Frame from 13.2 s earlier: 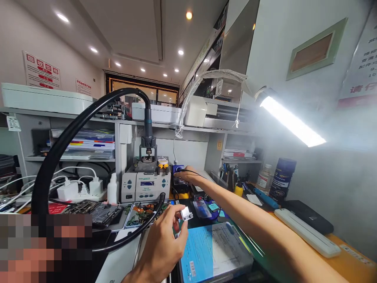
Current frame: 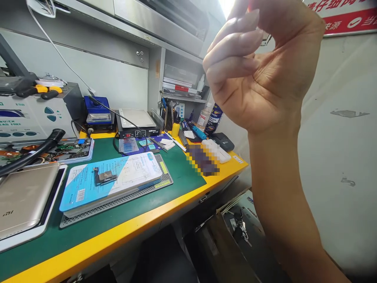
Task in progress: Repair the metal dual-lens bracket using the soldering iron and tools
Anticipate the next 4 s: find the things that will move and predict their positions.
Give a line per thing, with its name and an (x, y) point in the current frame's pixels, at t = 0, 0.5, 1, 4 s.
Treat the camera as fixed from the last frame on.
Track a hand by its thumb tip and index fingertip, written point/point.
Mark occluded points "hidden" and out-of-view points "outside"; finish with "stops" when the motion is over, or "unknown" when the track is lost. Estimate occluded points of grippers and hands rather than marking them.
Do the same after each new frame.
gooseneck LED desk lamp: (226, 8) outside outside outside

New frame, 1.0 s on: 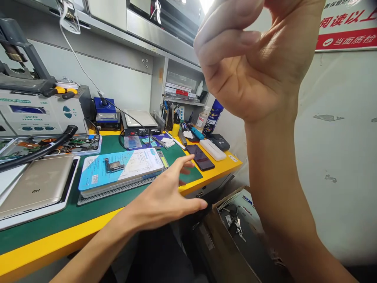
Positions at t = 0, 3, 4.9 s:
gooseneck LED desk lamp: (206, 5) outside outside
left hand: (206, 203)/(197, 157) (91, 146)/(89, 156) unknown
right hand: outside (170, 108)/(166, 120) (169, 136)/(170, 133)

